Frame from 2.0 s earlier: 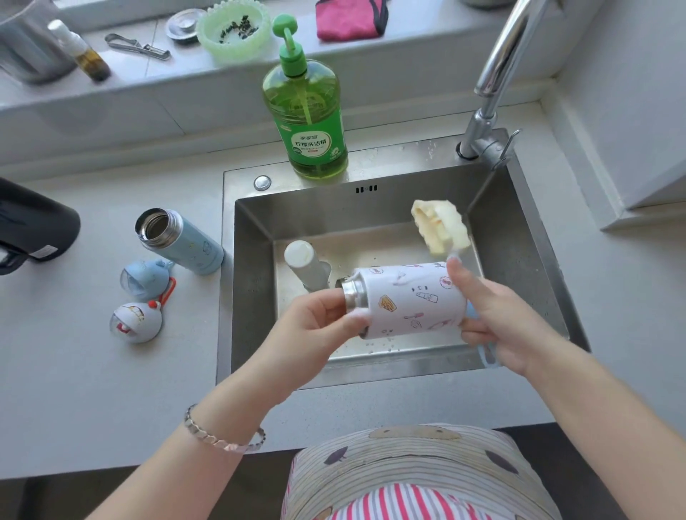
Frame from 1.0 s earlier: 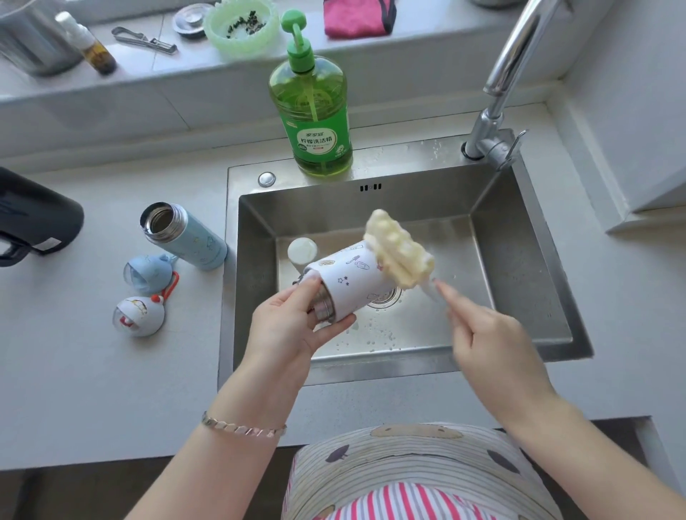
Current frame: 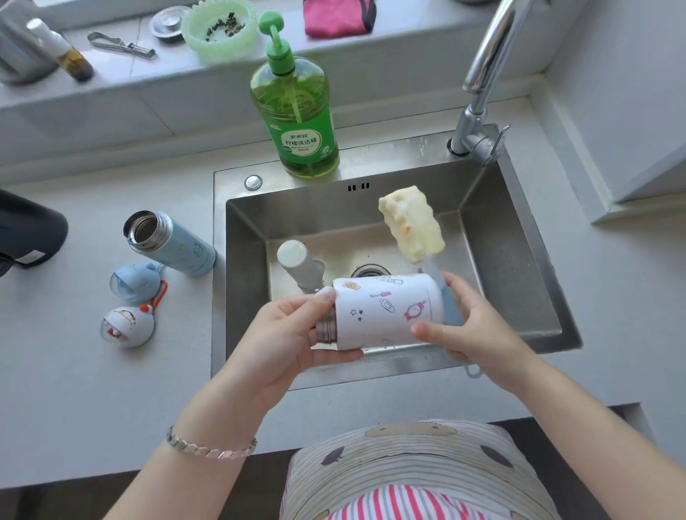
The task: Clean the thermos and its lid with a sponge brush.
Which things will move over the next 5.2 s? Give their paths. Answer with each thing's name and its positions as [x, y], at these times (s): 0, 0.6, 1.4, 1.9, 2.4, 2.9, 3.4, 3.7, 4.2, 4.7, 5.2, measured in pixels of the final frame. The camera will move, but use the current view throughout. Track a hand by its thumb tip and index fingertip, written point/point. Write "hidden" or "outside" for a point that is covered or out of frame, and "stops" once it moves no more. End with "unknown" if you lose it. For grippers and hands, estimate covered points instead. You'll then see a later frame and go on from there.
white patterned thermos: [381, 311] [365, 315] [348, 290] [339, 280] [337, 251] [332, 279] [334, 288] [336, 288] [334, 287] [342, 300] [366, 299]
sponge brush with blue handle: [431, 268] [425, 268] [414, 284] [416, 270] [404, 284] [410, 285] [414, 300] [411, 298] [404, 297] [429, 282] [425, 282]
left hand: [335, 292]/[357, 304] [320, 292]/[346, 307] [315, 289]/[331, 289] [308, 277]/[324, 280] [304, 256]/[313, 260] [292, 271]/[315, 283] [292, 286]/[311, 287] [295, 284]/[313, 288] [289, 284]/[308, 287] [303, 282]/[321, 295] [345, 254]/[352, 272]
right hand: [396, 337]/[416, 283] [403, 336]/[400, 288] [433, 309]/[408, 268] [441, 302]/[411, 266] [431, 320]/[401, 277] [427, 309]/[416, 275] [428, 324]/[412, 290] [424, 321]/[415, 290] [417, 321]/[398, 287] [422, 305]/[417, 285] [388, 325]/[391, 301]

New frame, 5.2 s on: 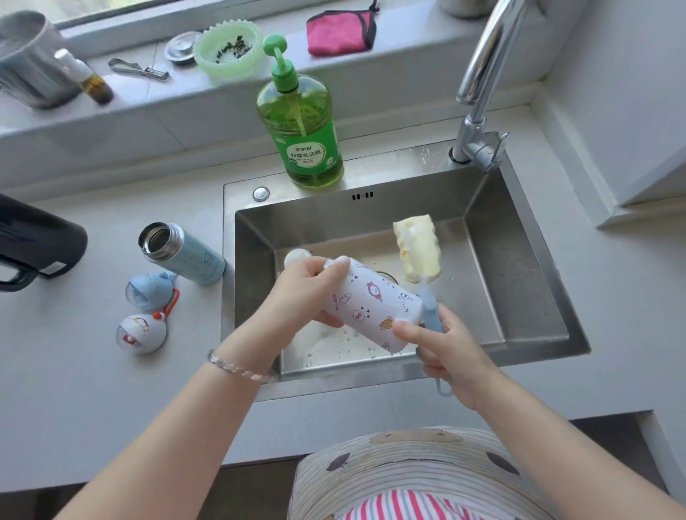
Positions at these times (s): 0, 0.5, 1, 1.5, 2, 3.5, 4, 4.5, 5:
white patterned thermos: [368, 305] [339, 300] [340, 337] [323, 316] [329, 324] [331, 327] [321, 301] [335, 308] [355, 316]
sponge brush with blue handle: [424, 287] [412, 289] [405, 312] [417, 325] [406, 319] [417, 288] [394, 302] [412, 300] [417, 296]
left hand: [347, 261]/[354, 278] [358, 282]/[342, 278] [376, 344]/[350, 315] [359, 328]/[330, 298] [354, 347]/[329, 298] [352, 366]/[344, 287] [339, 287]/[330, 273] [355, 308]/[340, 276] [372, 344]/[365, 286]
right hand: [388, 329]/[393, 306] [409, 299]/[396, 291] [437, 328]/[411, 301] [445, 340]/[420, 313] [436, 331]/[418, 327] [437, 291]/[425, 299] [405, 311]/[390, 326] [427, 311]/[421, 326] [427, 302]/[421, 321]

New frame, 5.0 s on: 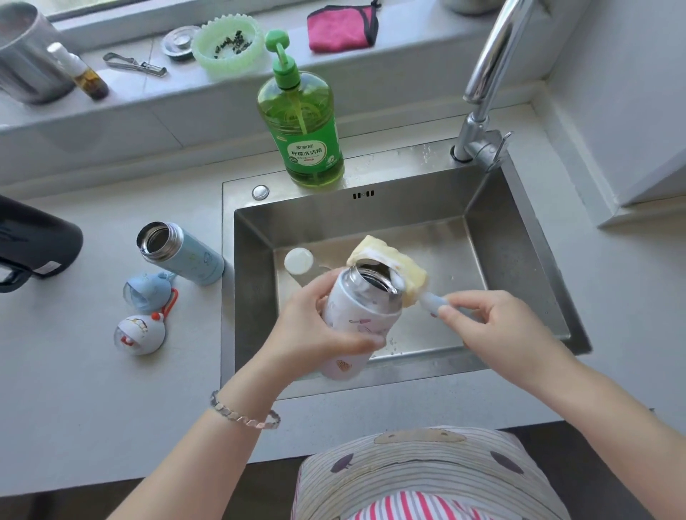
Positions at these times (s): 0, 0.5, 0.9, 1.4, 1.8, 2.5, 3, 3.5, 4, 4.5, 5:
white patterned thermos: [360, 318] [345, 326] [344, 331] [326, 327] [329, 333] [344, 334] [353, 347] [355, 346] [350, 330] stops
sponge brush with blue handle: [423, 298] [417, 308] [420, 297] [423, 325] [413, 303] [374, 320] [388, 303] [392, 311] [399, 308] [397, 320] [399, 304]
left hand: [378, 346]/[370, 287] [359, 369]/[364, 292] [357, 372]/[354, 295] [347, 371]/[339, 294] [345, 374]/[341, 295] [370, 378]/[357, 295] [381, 393]/[367, 307] [383, 391]/[369, 307] [378, 375]/[360, 289] [373, 382]/[355, 299] [376, 379]/[360, 296]
right hand: [434, 304]/[427, 322] [423, 300]/[435, 315] [429, 288]/[442, 305] [425, 320]/[442, 331] [417, 299]/[436, 321] [413, 302]/[415, 318] [414, 252]/[413, 263] [412, 254]/[410, 273] [418, 248]/[417, 275] [435, 252]/[419, 291] [445, 242]/[423, 277]

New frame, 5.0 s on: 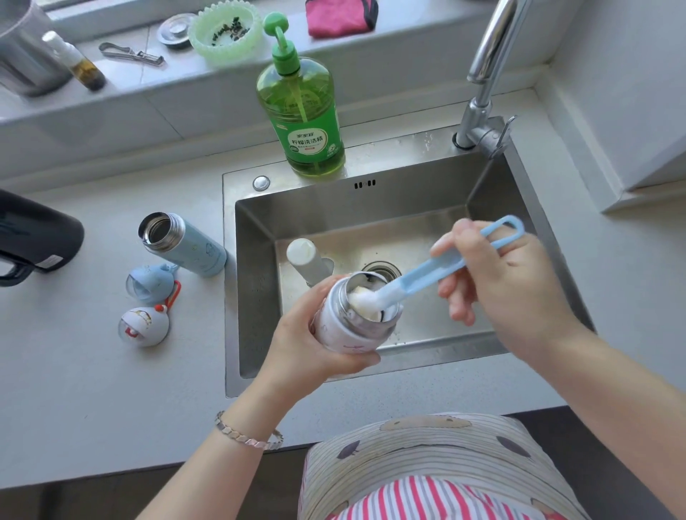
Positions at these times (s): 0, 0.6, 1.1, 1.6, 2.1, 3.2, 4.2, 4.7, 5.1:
white patterned thermos: [352, 318] [348, 329] [343, 323] [350, 324] [341, 311] [294, 299] [284, 299] stops
sponge brush with blue handle: [405, 286] [397, 296] [394, 301] [377, 278] [393, 278] [396, 255] [319, 270] [319, 292] [403, 270]
white domed lid with red loop: [145, 326] [145, 326] [145, 326] [145, 326] [145, 326] [145, 326] [140, 321] [175, 333] [304, 308]
left hand: [382, 363]/[365, 281] [372, 374]/[361, 289] [369, 369]/[357, 286] [375, 365]/[365, 287] [366, 348]/[346, 267] [304, 315]/[292, 314] [161, 327]/[105, 315] [200, 339]/[156, 326] [331, 334]/[294, 298]
right hand: [451, 222]/[430, 258] [411, 237]/[404, 273] [408, 248]/[397, 282] [409, 214]/[396, 251] [437, 218]/[416, 252] [428, 226]/[413, 240] [356, 272]/[342, 269] [358, 309]/[345, 301] [428, 320]/[398, 297]

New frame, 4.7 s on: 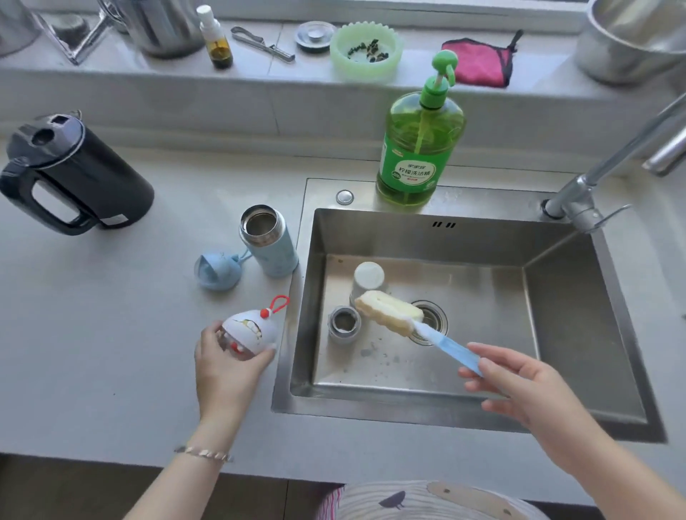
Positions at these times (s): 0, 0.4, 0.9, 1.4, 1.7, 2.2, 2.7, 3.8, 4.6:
sponge brush with blue handle: [429, 333] [528, 335] [546, 357] [543, 356] [557, 363] [571, 366] [569, 382] [583, 377] [560, 375]
white domed lid with red loop: [249, 331] [414, 347] [484, 332] [477, 334] [463, 321] [490, 331] [470, 304] [495, 337] [496, 328]
left hand: [274, 345]/[232, 319] [440, 383]/[407, 333] [510, 370]/[487, 311] [508, 370]/[478, 308] [498, 354]/[455, 297] [526, 357]/[474, 290] [509, 345]/[463, 290] [541, 337]/[481, 306] [534, 363]/[484, 268]
right hand: [474, 363]/[460, 351] [548, 394]/[519, 361] [568, 384]/[552, 391] [554, 387]/[544, 392] [569, 389]/[561, 391] [584, 392]/[564, 406] [591, 412]/[565, 426] [618, 410]/[579, 396] [580, 399]/[561, 413]

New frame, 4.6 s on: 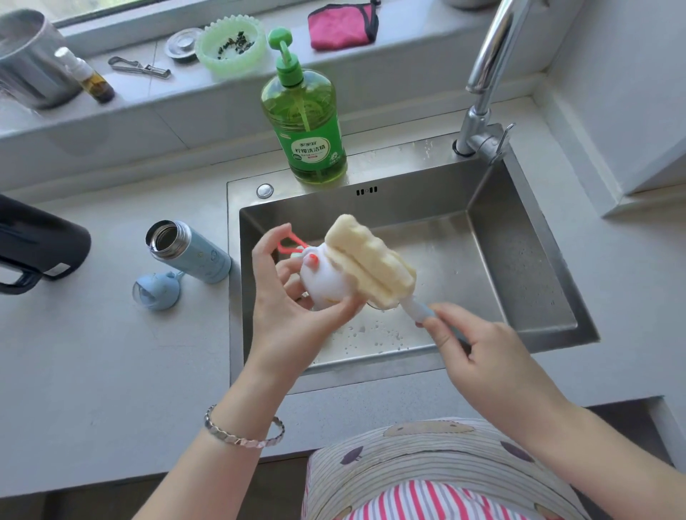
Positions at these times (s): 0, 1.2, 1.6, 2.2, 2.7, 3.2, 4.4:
sponge brush with blue handle: [409, 303] [422, 296] [433, 277] [425, 279] [399, 303] [398, 291] [415, 280]
white domed lid with red loop: [327, 277] [354, 284] [384, 296] [348, 292] [328, 282] [316, 262] [338, 263]
left hand: [370, 299]/[303, 226] [379, 309]/[344, 264] [405, 306]/[384, 283] [374, 318]/[349, 275] [371, 303]/[343, 263] [319, 245]/[326, 245] [362, 292]/[331, 242]
right hand: [424, 319]/[419, 336] [431, 304]/[419, 320] [408, 325]/[396, 289] [438, 288]/[419, 266] [419, 324]/[392, 298] [411, 316]/[390, 280] [430, 301]/[410, 272]

